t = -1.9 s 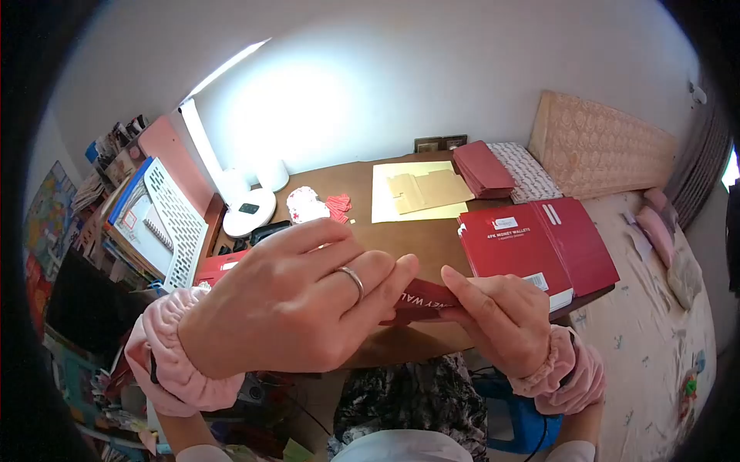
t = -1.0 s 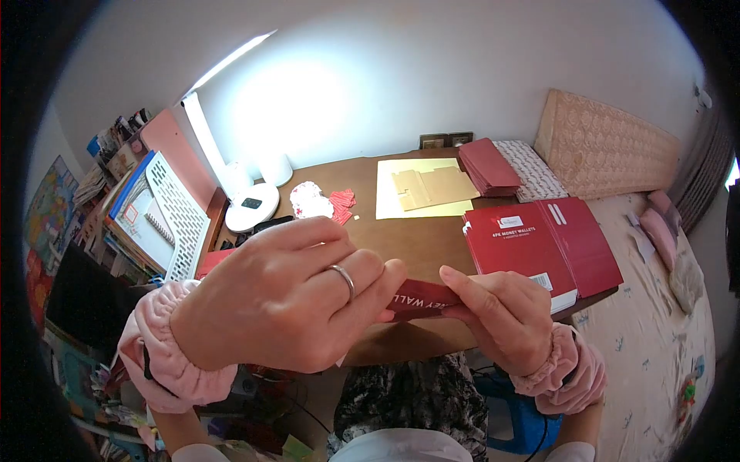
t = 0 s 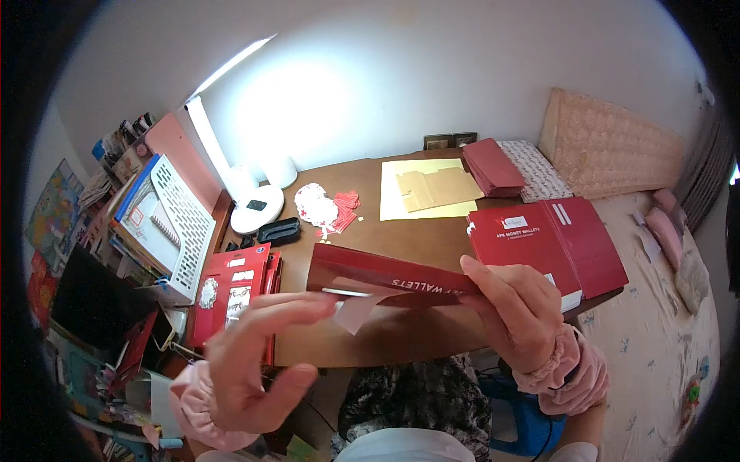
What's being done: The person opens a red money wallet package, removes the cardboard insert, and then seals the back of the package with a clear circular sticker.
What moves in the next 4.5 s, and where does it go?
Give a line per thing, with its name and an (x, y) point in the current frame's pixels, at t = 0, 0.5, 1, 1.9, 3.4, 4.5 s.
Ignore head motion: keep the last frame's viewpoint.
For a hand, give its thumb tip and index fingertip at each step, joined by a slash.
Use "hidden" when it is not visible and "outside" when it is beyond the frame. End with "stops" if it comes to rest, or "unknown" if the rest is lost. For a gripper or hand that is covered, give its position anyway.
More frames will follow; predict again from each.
red money wallet package: (399, 285) (382, 306) (381, 305) (400, 314) (397, 316) (409, 305)
left hand: (305, 374)/(309, 326) (383, 346)/(391, 302) (389, 349)/(392, 298) (377, 382)/(372, 356) (338, 380)/(347, 364) (366, 375)/(363, 349)
right hand: (460, 303)/(462, 257) (458, 325)/(439, 297) (455, 326)/(433, 300) (451, 350)/(429, 330) (435, 384)/(421, 372) (448, 372)/(464, 319)

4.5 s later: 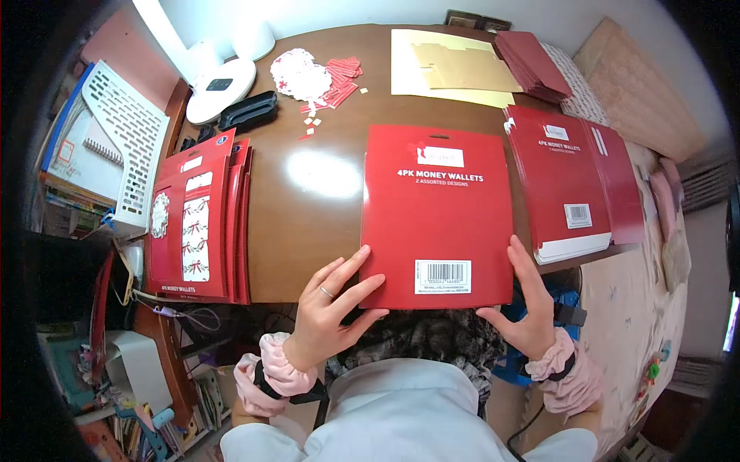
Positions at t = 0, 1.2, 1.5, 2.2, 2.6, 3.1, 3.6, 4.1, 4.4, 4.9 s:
red money wallet package: (438, 217) (448, 215) (469, 215) (488, 191) (477, 161) (496, 156) (507, 190) (527, 198) (534, 219) (473, 215)
left hand: (377, 312)/(375, 280) (369, 314)/(347, 273) (303, 247)/(321, 227) (284, 117)/(318, 111) (317, 159)/(283, 62) (315, 146)/(319, 79) (467, 219)/(496, 125) (489, 230)/(522, 141) (482, 244)/(523, 144) (413, 302)/(429, 283)
right hand: (478, 310)/(509, 246) (530, 295)/(534, 255) (576, 264)/(571, 237) (593, 195)/(613, 158) (602, 195)/(614, 155) (607, 206)/(620, 169) (606, 227)/(635, 187) (609, 232)/(639, 196) (618, 254)/(645, 224) (551, 311)/(551, 296)

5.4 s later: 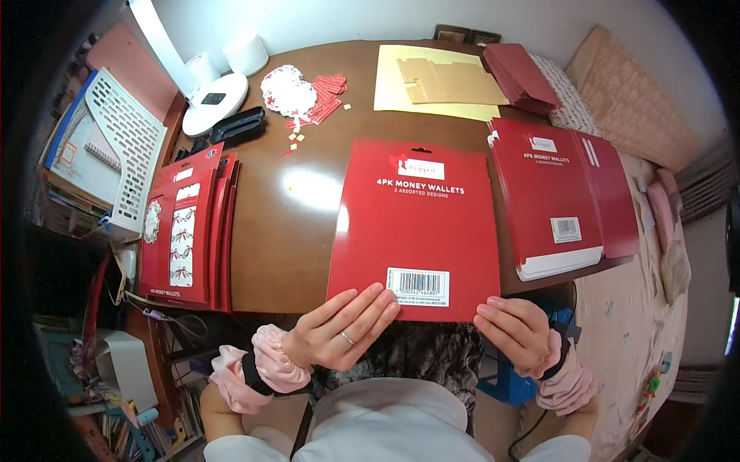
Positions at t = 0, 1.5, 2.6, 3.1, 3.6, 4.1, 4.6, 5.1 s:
red money wallet package: (417, 229) (405, 207) (391, 174) (383, 170) (391, 181) (391, 191) (391, 199) (391, 203)
left hand: (374, 319)/(387, 304) (379, 298)/(362, 254) (381, 249)/(397, 203) (319, 245)/(303, 177) (347, 260)/(345, 228) (354, 267)/(348, 246) (354, 280)/(354, 250) (352, 288)/(362, 264)
right hand: (491, 334)/(476, 317) (452, 296)/(474, 236) (468, 338)/(464, 316) (427, 286)/(433, 235) (430, 278)/(432, 241) (431, 277)/(433, 253) (431, 285)/(431, 261) (432, 290)/(430, 268)

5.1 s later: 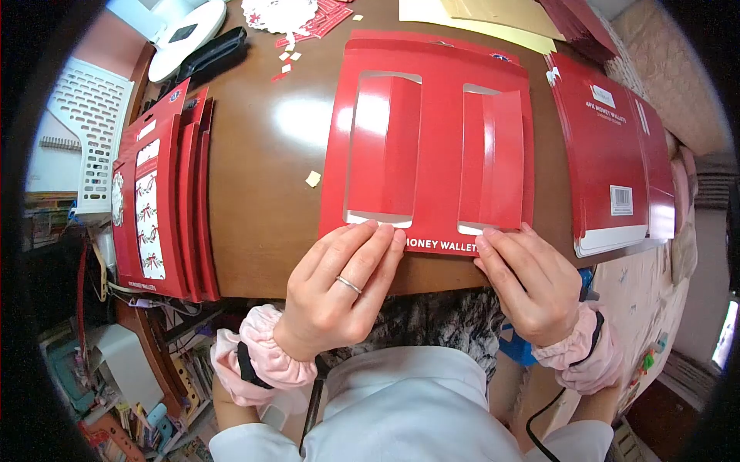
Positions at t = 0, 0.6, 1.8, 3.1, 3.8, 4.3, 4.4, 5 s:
red money wallet package: (434, 144) (432, 145) (440, 144) (452, 181) (445, 162) (445, 159) stops
left hand: (376, 265)/(393, 235) (370, 274)/(388, 243) (425, 293)/(436, 245) (421, 378)/(433, 354) (384, 284)/(390, 242) (408, 286)/(421, 250) (407, 284)/(420, 249) (405, 285)/(422, 267)
right hand: (482, 268)/(484, 241) (497, 284)/(487, 250) (491, 293)/(508, 250) (542, 283)/(523, 261) (524, 280)/(526, 248) (499, 282)/(506, 242) (499, 279)/(504, 242) (497, 292)/(485, 264)

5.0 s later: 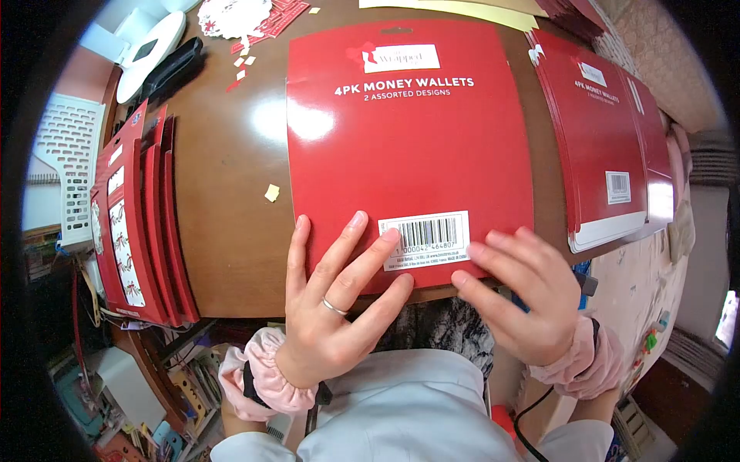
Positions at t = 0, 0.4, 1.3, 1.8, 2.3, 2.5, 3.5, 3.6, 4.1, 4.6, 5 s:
red money wallet package: (410, 150) (410, 155) (409, 149) (405, 171) (379, 177) (377, 186) (406, 205) (404, 206) (410, 206) (414, 205) (414, 184)
left hand: (380, 297)/(396, 278) (388, 299)/(400, 280) (389, 297)/(397, 252) (364, 311)/(376, 281) (328, 304)/(305, 259) (333, 309)/(289, 249) (323, 320)/(243, 221) (318, 318)/(241, 223) (332, 333)/(287, 268) (335, 332)/(303, 281) (349, 318)/(322, 279)
right hand: (482, 300)/(466, 272) (471, 297)/(459, 272) (535, 280)/(535, 212) (495, 109)/(489, 38) (468, 134)/(470, 44) (477, 139)/(481, 47) (521, 172)/(510, 138) (520, 171)/(508, 139) (517, 171)/(508, 139) (520, 169)/(511, 136) (519, 146)/(508, 111)

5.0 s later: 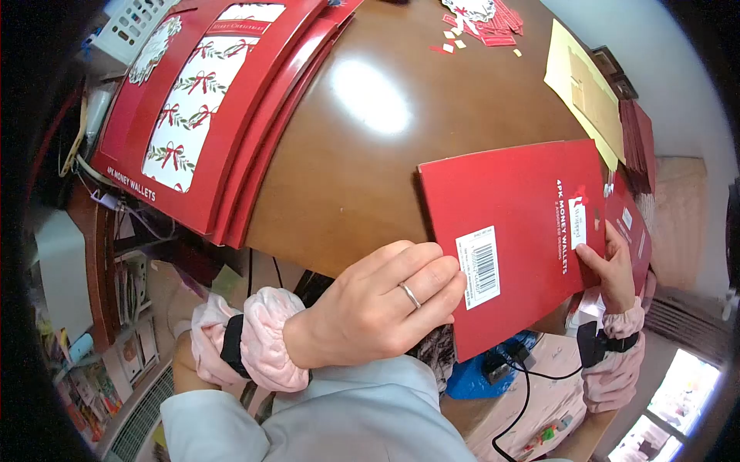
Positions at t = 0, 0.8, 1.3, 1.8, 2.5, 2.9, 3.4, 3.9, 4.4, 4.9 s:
red money wallet package: (520, 237) (517, 232) (516, 224) (521, 222) (526, 218) (524, 215) (520, 214) (519, 218) stops
left hand: (441, 317)/(456, 277) (454, 315)/(464, 275) (460, 317)/(474, 274) (441, 305)/(467, 270) (447, 306)/(470, 268) (446, 308)/(474, 281) (437, 310)/(468, 292) (446, 317)/(469, 291) (448, 313)/(476, 288) (445, 308)/(471, 288)
right hand: (575, 247)/(576, 219) (459, 363)/(501, 296) (484, 345)/(487, 310) (487, 342)/(491, 309) (487, 326)/(501, 319) (484, 325)/(497, 315) (485, 336)/(492, 316) (501, 326)/(552, 286) (497, 331)/(536, 285) (496, 332)/(533, 287)

